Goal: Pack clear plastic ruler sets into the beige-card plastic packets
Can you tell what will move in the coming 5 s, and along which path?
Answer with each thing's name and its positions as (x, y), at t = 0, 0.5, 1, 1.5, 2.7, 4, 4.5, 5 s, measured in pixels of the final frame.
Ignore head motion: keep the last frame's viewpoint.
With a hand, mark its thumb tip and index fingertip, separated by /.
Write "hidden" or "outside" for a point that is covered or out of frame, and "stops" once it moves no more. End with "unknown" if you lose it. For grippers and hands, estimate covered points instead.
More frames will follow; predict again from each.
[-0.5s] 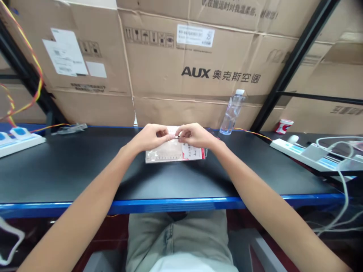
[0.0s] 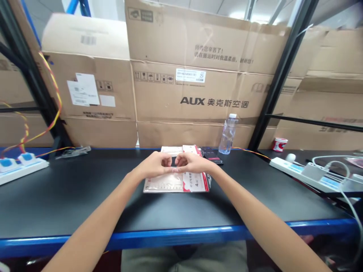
beige-card ruler packet with red label: (176, 182) (175, 187) (170, 172) (175, 163) (180, 151) (180, 151) (180, 151) (176, 151)
left hand: (177, 171)/(168, 170) (169, 157)/(162, 160) (159, 156)/(154, 159) (165, 156)/(159, 161) (147, 151)/(143, 151) (146, 152)/(144, 152) (153, 143)/(152, 143) (172, 156)/(171, 144)
right hand: (177, 173)/(175, 168) (178, 183)/(171, 175) (172, 165)/(170, 165) (179, 166)/(173, 156) unknown

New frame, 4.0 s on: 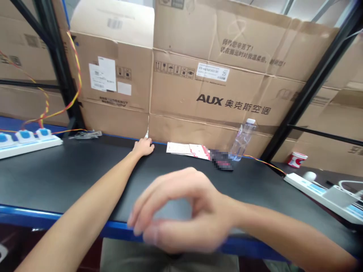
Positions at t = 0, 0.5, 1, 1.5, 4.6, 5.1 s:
beige-card ruler packet with red label: (188, 150) (188, 150) (185, 149) (180, 147) hidden (176, 150)
stack of beige-card ruler packets: (188, 152) (188, 152) (184, 151) (180, 150) (175, 149) (176, 153)
left hand: (153, 145)/(152, 145) (162, 137)/(161, 137) (180, 153)/(180, 141) (180, 154)/(175, 148) (178, 152)/(171, 147) (179, 156)/(172, 150)
right hand: (149, 217)/(138, 210) (179, 160)/(174, 153) (182, 154)/(188, 141) (180, 153)/(186, 149) unknown

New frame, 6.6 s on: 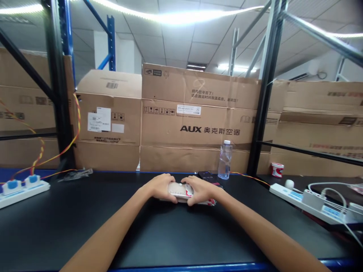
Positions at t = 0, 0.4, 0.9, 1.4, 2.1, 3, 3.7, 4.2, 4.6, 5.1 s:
beige-card ruler packet with red label: (182, 190) (178, 188) (178, 189) (178, 189) (178, 191) (178, 190) (176, 192) stops
stack of beige-card ruler packets: (182, 196) (178, 196) (177, 197) (178, 197) (176, 198) (176, 196) (174, 198) stops
left hand: (176, 204)/(176, 185) (171, 200)/(170, 184) (172, 201)/(171, 187) (175, 203)/(175, 184) (178, 197)/(176, 186) (181, 190)/(179, 183) (177, 183)/(175, 188) (177, 182)/(176, 187) (172, 188)/(174, 186) (174, 184)/(174, 189)
right hand: (189, 206)/(181, 183) (186, 206)/(181, 180) (184, 204)/(181, 186) (182, 204)/(180, 186) (181, 203)/(179, 186) (176, 200)/(175, 182) (175, 203)/(175, 184) stops

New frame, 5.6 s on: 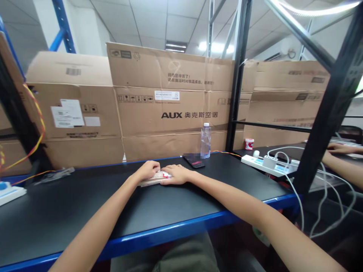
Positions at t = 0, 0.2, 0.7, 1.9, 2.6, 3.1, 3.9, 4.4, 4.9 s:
left hand: (158, 168)/(159, 173) (158, 169)/(159, 174) (158, 166)/(158, 170) (159, 165)/(162, 160) (160, 171)/(161, 172) stops

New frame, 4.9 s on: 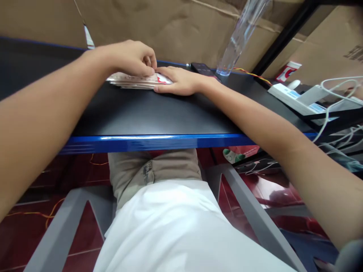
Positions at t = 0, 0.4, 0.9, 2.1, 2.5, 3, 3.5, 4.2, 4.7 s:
beige-card ruler packet with red label: (149, 78) (142, 77) (147, 79) (156, 76) (180, 29) outside (193, 18) (177, 56) (175, 91)
stack of beige-card ruler packets: (149, 85) (147, 85) (149, 85) (151, 82) (157, 73) (157, 73) (157, 73) (140, 87) (135, 106)
clear plastic straight ruler: hidden hidden hidden hidden hidden hidden (131, 36) (133, 56) (148, 69)
left hand: (151, 73)/(153, 70) (149, 54)/(150, 51) (153, 73)/(153, 71) (159, 76)/(149, 76) (157, 51)/(159, 44) (156, 22)/(163, 23) (127, 53)/(126, 41) (125, 62)/(126, 59) (142, 68)/(142, 71)
right hand: (156, 90)/(154, 72) (152, 76)/(153, 75) (155, 89)/(155, 74) (157, 80)/(154, 45) (170, 39)/(191, 9) outside/(170, 30) (189, 39)/(185, 39) (164, 82)/(162, 75) (162, 102)/(157, 88)

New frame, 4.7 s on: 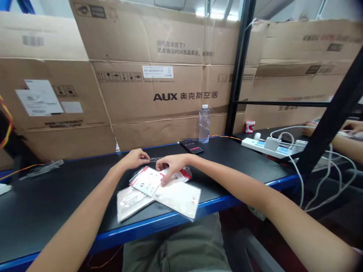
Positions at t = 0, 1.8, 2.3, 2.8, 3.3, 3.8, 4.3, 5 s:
beige-card ruler packet with red label: (167, 191) hidden (84, 173) stops
stack of beige-card ruler packets: (146, 193) (154, 191) stops
beige-card ruler packet with red label: hidden (155, 179) (154, 178) (150, 149) (151, 148) (151, 147) (153, 151) (152, 156)
clear plastic straight ruler: (154, 159) (151, 148) (151, 148) hidden hidden hidden hidden hidden
right hand: (164, 186)/(161, 173) (160, 167)/(159, 160) (166, 178)/(159, 169) (161, 146)/(160, 146) (156, 150)/(156, 144) (159, 144)/(158, 144) (159, 142)/(158, 142) (155, 154)/(159, 149)

